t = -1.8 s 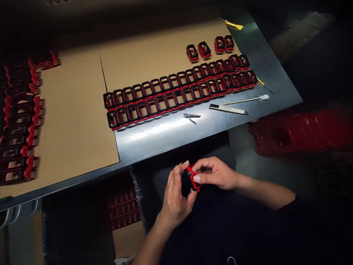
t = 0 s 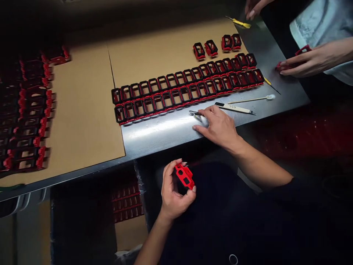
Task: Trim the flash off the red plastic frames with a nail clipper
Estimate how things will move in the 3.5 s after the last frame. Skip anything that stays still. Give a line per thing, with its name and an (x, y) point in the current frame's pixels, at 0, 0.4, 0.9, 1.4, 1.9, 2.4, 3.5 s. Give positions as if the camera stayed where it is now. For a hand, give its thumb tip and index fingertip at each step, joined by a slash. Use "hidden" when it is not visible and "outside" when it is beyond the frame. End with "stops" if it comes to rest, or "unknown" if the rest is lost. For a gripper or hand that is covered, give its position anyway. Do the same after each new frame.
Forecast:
red and black plastic frame: (184, 176) (188, 177) (186, 177) (181, 178) (189, 176) (191, 180) (197, 184)
metal nail clipper: (196, 114) (196, 117) (194, 122) (201, 162) (196, 182) (200, 176) (209, 183)
left hand: (191, 184)/(177, 162) (193, 184)/(181, 162) (191, 185)/(177, 161) (169, 181)/(186, 167) (186, 171)/(191, 175) (199, 190)/(185, 164) (205, 199)/(190, 166)
right hand: (196, 127)/(199, 118) (197, 119)/(199, 114) (197, 126)/(196, 117) (204, 160)/(199, 154) (198, 185)/(195, 181) (203, 177)/(198, 175) (208, 198)/(208, 192)

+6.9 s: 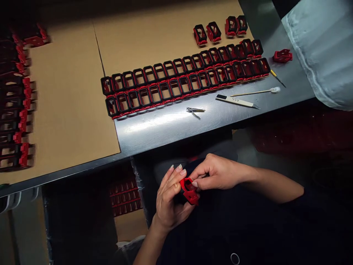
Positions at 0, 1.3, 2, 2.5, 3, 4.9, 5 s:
red and black plastic frame: (189, 191) (193, 176) (191, 174) (123, 196) (160, 213) hidden hidden
red and black plastic frame: (264, 66) (264, 66) (264, 66) hidden hidden (285, 60) (292, 67)
red and black plastic frame: (256, 68) (256, 68) (256, 68) hidden hidden (273, 61) (283, 64)
left hand: (196, 193)/(182, 183) (192, 182)/(172, 172) (195, 184)/(171, 156) (124, 197)/(107, 194) (161, 209)/(160, 211) unknown
right hand: (196, 186)/(194, 194) (199, 181)/(191, 174) (191, 171)/(193, 172) (179, 167)/(182, 161) (180, 170)/(186, 160) (261, 79)/(256, 75) (252, 93)/(248, 91)

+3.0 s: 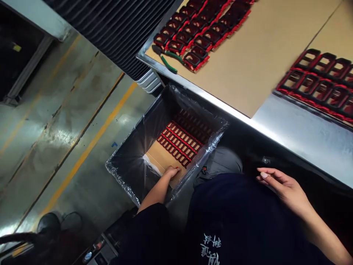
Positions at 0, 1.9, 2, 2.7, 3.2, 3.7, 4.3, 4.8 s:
red and black plastic frame: hidden hidden hidden outside outside (328, 204) (335, 200) (340, 208)
red and black plastic frame: hidden outside hidden (301, 183) (309, 207) (296, 204) (286, 199) (306, 199)
right hand: (262, 174)/(257, 171) outside outside (337, 196)/(309, 184) outside/(309, 177) (325, 208)/(297, 190) (327, 211)/(315, 206) (318, 212)/(310, 207)

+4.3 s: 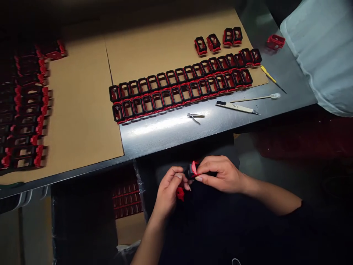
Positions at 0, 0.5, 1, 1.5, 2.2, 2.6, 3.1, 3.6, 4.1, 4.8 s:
metal nail clipper: (195, 116) (195, 116) (195, 116) (195, 116) (195, 116) (195, 116) (195, 116) (199, 123) (209, 184) (208, 185)
red and black plastic frame: (191, 170) (192, 176) (191, 176) (193, 180) (194, 176) (185, 185) (191, 188) (190, 186) (198, 183) (197, 184)
red and black plastic frame: (180, 194) (181, 187) (181, 189) (183, 192) (188, 188) (178, 193) (182, 197) (181, 196) (186, 192) (185, 193)
left hand: (181, 173)/(183, 171) (200, 186)/(187, 164) (191, 184)/(185, 162) (190, 184)/(174, 177) (195, 185)/(188, 158) (194, 193)/(176, 170) (194, 190)/(183, 173) (193, 192)/(183, 168) (198, 190)/(192, 170) (198, 190)/(191, 169)
right hand: (197, 178)/(195, 179) (198, 181)/(195, 181) (200, 170)/(194, 168) (199, 178)/(197, 179) (191, 174)/(193, 172) (194, 182)/(189, 176) (189, 186)/(191, 185) (201, 130)/(199, 124) (207, 198)/(208, 192) (207, 198)/(209, 193)

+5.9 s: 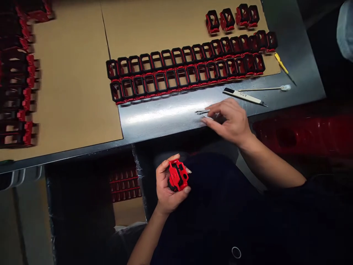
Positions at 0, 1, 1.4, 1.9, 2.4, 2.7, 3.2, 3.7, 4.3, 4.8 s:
metal nail clipper: (203, 112) (203, 104) stops
red and black plastic frame: (179, 174) (184, 180) (186, 181) (187, 182) (187, 182) (185, 178) (182, 174) (183, 173) (186, 172) (187, 173)
red and black plastic frame: (173, 184) (177, 190) (177, 191) (177, 191) (176, 191) (175, 186) (178, 181) stops
left hand: (190, 188)/(172, 161) (189, 182)/(177, 181) (190, 182)/(177, 180) (192, 185)/(179, 177) (193, 186)/(178, 175) (196, 188)/(176, 169) (190, 194)/(174, 158) (193, 191)/(177, 158) (196, 188)/(180, 158) (195, 185)/(180, 156)
right hand: (203, 122)/(207, 120) (188, 178)/(185, 179) (192, 177)/(184, 180) (193, 174)/(187, 179) (195, 164)/(198, 170) (205, 148)/(210, 154) (190, 174)/(193, 173) (190, 168)/(194, 171) (189, 167)/(195, 170) (193, 160)/(197, 163)

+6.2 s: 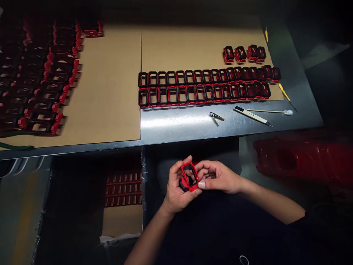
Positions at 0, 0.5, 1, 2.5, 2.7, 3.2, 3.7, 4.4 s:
red and black plastic frame: (190, 177) (105, 220) (153, 213) hidden hidden hidden hidden hidden
red and black plastic frame: (184, 184) hidden hidden (201, 164) (202, 165) (203, 166) (203, 172) (200, 167)
left hand: (201, 192)/(183, 163) (114, 207)/(112, 210) (154, 207)/(153, 209) (209, 178)/(196, 149) (212, 178)/(198, 151) (211, 181)/(199, 152) (208, 188)/(201, 155) (205, 181)/(197, 160)
right hand: (197, 188)/(190, 176) (194, 171)/(193, 166) (189, 171)/(194, 164) (205, 176)/(206, 178) (207, 177)/(205, 175) (228, 150)/(220, 147) (211, 170)/(205, 171) (208, 175)/(204, 175)

